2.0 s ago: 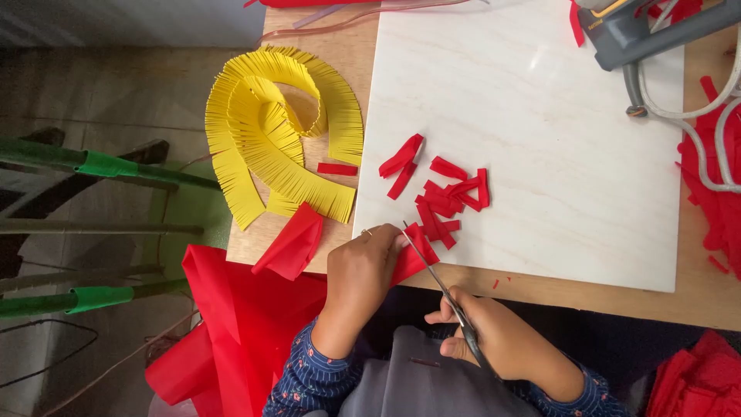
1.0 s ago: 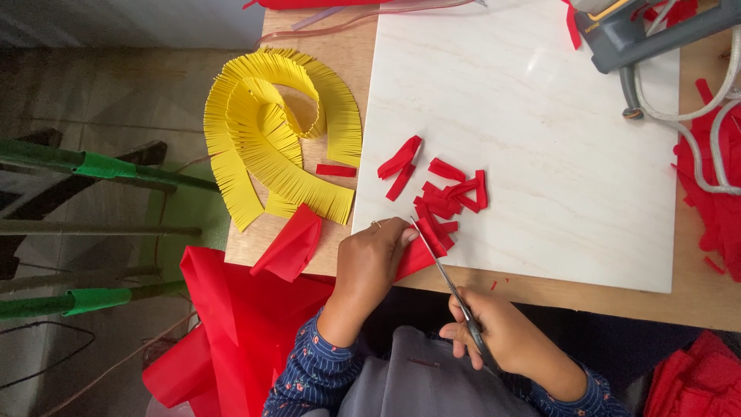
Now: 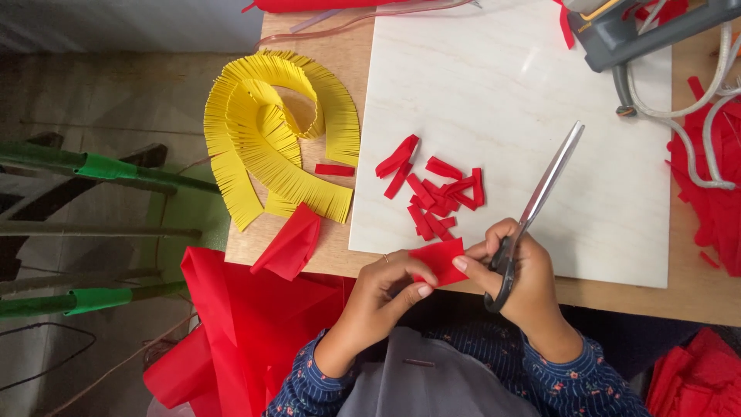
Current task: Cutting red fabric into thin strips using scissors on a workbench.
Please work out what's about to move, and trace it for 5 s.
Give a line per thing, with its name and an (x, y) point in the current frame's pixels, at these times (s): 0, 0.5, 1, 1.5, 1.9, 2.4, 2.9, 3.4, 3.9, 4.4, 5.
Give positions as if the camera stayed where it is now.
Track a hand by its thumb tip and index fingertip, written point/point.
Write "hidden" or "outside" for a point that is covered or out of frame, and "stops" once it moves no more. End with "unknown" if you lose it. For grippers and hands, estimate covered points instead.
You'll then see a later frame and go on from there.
black-handled scissors: (518, 234) (463, 281) (440, 296) (445, 291) (446, 287) (449, 285) (452, 281) (447, 296) (447, 290) (450, 286) (459, 280)
small folded red fabric piece: (438, 262) (372, 228) (394, 241) (399, 240) (401, 239) (409, 238) (407, 232) (401, 231) (408, 241) stops
left hand: (432, 286)/(436, 284) (371, 243)/(371, 227) (401, 257)/(396, 242) (406, 254)/(403, 238) (409, 251)/(404, 237) (416, 253)/(411, 236) (417, 245)/(414, 229) (408, 245)/(402, 226) (415, 256)/(407, 241) (422, 254)/(413, 236) (418, 245)/(411, 229)
right hand: (459, 262)/(488, 255) (446, 320)/(447, 301) (421, 342)/(432, 319) (425, 327)/(441, 315) (428, 329)/(442, 313) (431, 319)/(444, 313) (436, 313)/(455, 313) (434, 336)/(444, 317) (431, 327)/(444, 314) (432, 319)/(453, 317) (439, 307)/(456, 310)

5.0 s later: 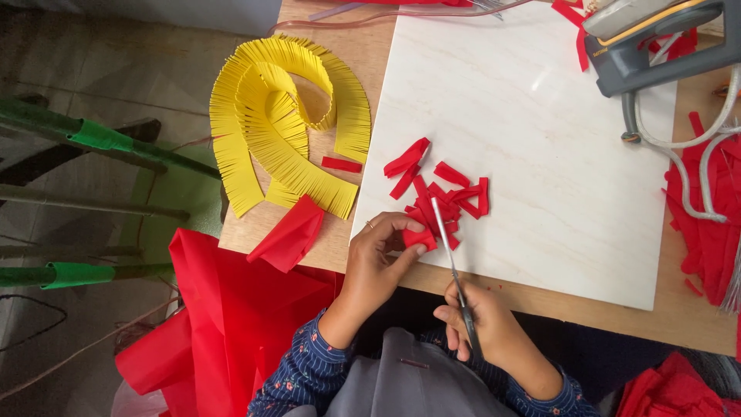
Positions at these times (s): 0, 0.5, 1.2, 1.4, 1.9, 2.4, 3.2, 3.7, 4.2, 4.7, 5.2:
black-handled scissors: (457, 285) (440, 299) (444, 294) (448, 293) (452, 288) (457, 284) (445, 300) (444, 294) (450, 290) (455, 290) (473, 287)
small folded red fabric piece: (418, 236) (405, 235) (416, 244) (420, 242) (428, 234) (434, 232) (418, 232) (423, 239) (430, 236) (434, 234) (430, 260)
left hand: (425, 246)/(419, 229) (409, 251)/(383, 221) (421, 259)/(391, 215) (424, 255)/(396, 209) (428, 249)/(403, 197) (431, 247)/(414, 222) (417, 246)/(383, 237) (421, 250)/(382, 244) (430, 243)/(391, 235) (435, 236)/(397, 228) (433, 275)/(420, 262)
right hand: (436, 310)/(452, 314) (426, 340)/(442, 326) (427, 330)/(449, 329) (432, 329)/(453, 327) (437, 321)/(457, 322) (439, 318)/(461, 318) (425, 338)/(442, 324) (425, 330)/(447, 326) (431, 322)/(452, 322) (432, 314)/(450, 316) (464, 309)/(465, 316)

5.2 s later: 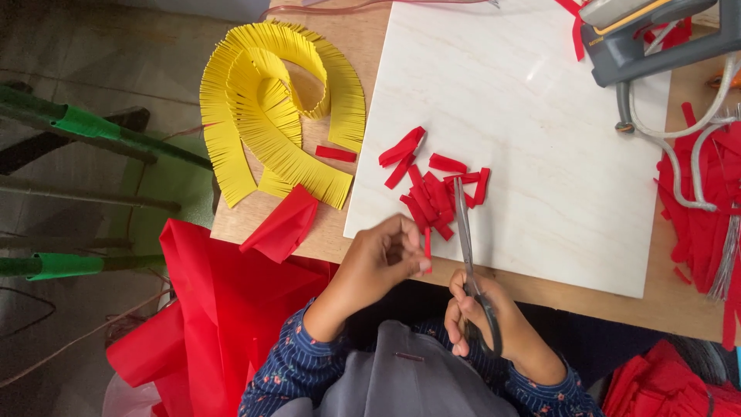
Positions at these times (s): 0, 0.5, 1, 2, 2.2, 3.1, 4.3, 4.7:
black-handled scissors: (470, 276) (536, 296) (542, 305) (490, 303) (466, 308) (455, 298) (451, 276) (505, 246)
small folded red fabric piece: (427, 249) (416, 279) (406, 302) stops
larger folded red fabric piece: (282, 225) (282, 225) (282, 225) (303, 230) (309, 238) (356, 223) (398, 253) (408, 282)
left hand: (431, 264)/(417, 251) (443, 328)/(462, 311) (314, 238)/(300, 230) (305, 236)/(296, 217) (317, 242)/(313, 229) (363, 230)/(361, 203) (379, 235)/(384, 228) (402, 272)/(425, 275)
right hand: (461, 297)/(462, 305) (547, 340)/(514, 323) (546, 351)/(520, 328) (484, 360)/(479, 330) (447, 363)/(457, 332) (443, 349)/(436, 322) (401, 292)/(432, 282) (443, 263)/(479, 256)

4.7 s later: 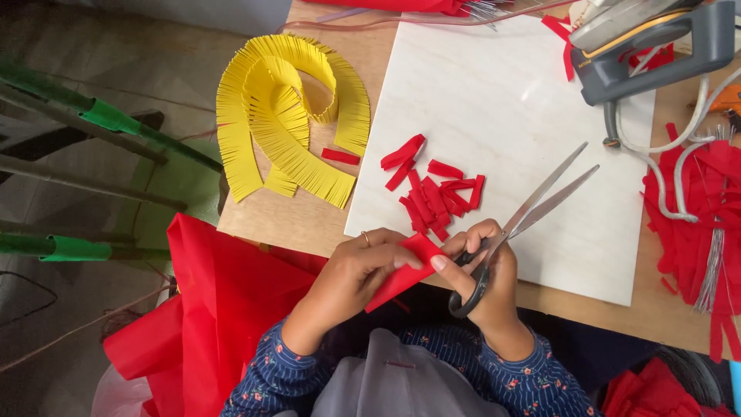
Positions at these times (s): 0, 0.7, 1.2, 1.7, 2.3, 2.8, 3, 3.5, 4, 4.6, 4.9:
black-handled scissors: (496, 242) (429, 309) (424, 310) (429, 335) (434, 354) (433, 341) (437, 320) (459, 280) (468, 256) (483, 254) (494, 252)
larger folded red fabric piece: (403, 270) (353, 266) (371, 286) (375, 310) (370, 324) (366, 293) (377, 277) (399, 250) (405, 228) (339, 227) (292, 175)
left hand: (398, 262)/(419, 263) (360, 266)/(374, 249) (379, 287)/(393, 271) (382, 310)/(391, 293) (376, 327)/(383, 309) (372, 300)/(380, 293) (386, 284)/(395, 276) (418, 240)/(428, 231) (430, 212)/(438, 205) (353, 210)/(360, 210) (300, 186)/(299, 160)
right hand: (437, 256)/(471, 251) (416, 354)/(421, 327) (410, 355)/(424, 337) (415, 366)/(437, 359) (418, 375)/(438, 373) (418, 376)/(437, 366) (426, 348)/(443, 347) (446, 298)/(464, 305) (448, 283)/(471, 280) (463, 275)/(483, 277) (472, 273)/(492, 280)

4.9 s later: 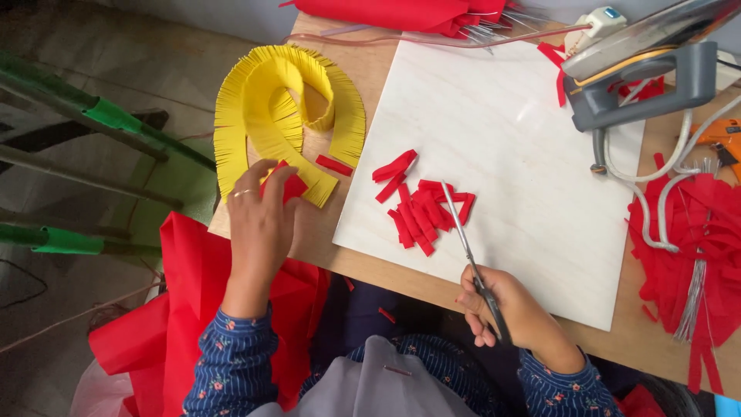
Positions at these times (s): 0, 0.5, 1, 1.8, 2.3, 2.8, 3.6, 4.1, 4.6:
black-handled scissors: (476, 272) (528, 273) (550, 184) (546, 105) (531, 111) (538, 117) (455, 147) (532, 121) (539, 117)
larger folded red fabric piece: (285, 184) (273, 194) stops
long thin red fabric strip: (395, 166) (395, 166) (451, 163) (482, 128) (480, 151) (482, 155) (407, 127) (474, 130) (462, 117)
left hand: (290, 196)/(289, 171) (419, 220)/(434, 203) (451, 170)/(459, 162) (486, 132)/(486, 128) (470, 204)/(466, 206) (505, 145)/(484, 131) (422, 96)/(418, 101) (499, 146)/(480, 123) (464, 101)/(466, 97)
right hand: (453, 292)/(472, 300) (498, 314)/(502, 291) (549, 224)/(571, 192) (487, 130)/(516, 112) (492, 133)/(516, 124) (493, 141)/(517, 124) (470, 181)/(467, 160) (496, 140)/(523, 131) (503, 136)/(527, 129)

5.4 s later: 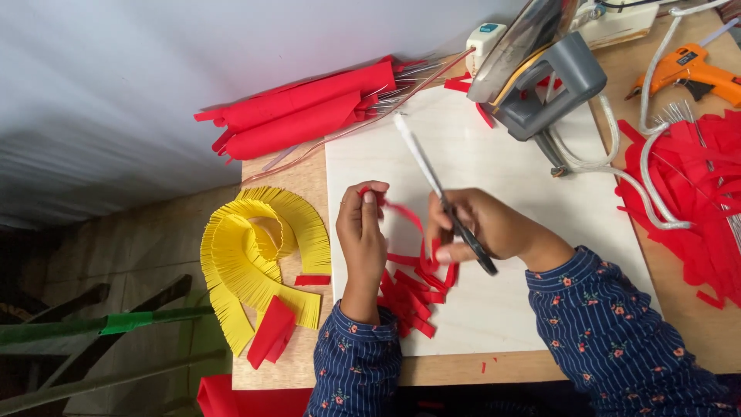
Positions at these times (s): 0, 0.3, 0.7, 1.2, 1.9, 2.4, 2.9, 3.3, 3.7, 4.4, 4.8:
black-handled scissors: (445, 204) (435, 204) (437, 182) (452, 173) (449, 172) (428, 202) (415, 226) (458, 173) (457, 173) (468, 168) (470, 164)
long thin red fabric strip: (405, 213) (417, 227) (425, 210) (418, 212) (421, 215) (378, 215) (340, 218) (409, 200) (409, 200) (407, 198) (414, 189)
left hand: (364, 192)/(386, 188) (411, 205)/(404, 190) (426, 213)/(425, 204) (418, 211)/(406, 193) (427, 219)/(441, 208) (338, 197)/(347, 187) (271, 225)/(276, 219) (425, 210)/(411, 199) (428, 211)/(419, 207) (374, 191)/(372, 188) (403, 195)/(401, 209)
right hand: (430, 264)/(446, 232) (425, 253)/(438, 227) (431, 221)/(444, 203) (429, 209)/(447, 191) (427, 213)/(452, 196) (412, 239)/(421, 209) (444, 258)/(437, 232) (430, 207)/(449, 187) (428, 208)/(451, 188) (436, 193)/(458, 179) (440, 190)/(463, 173)

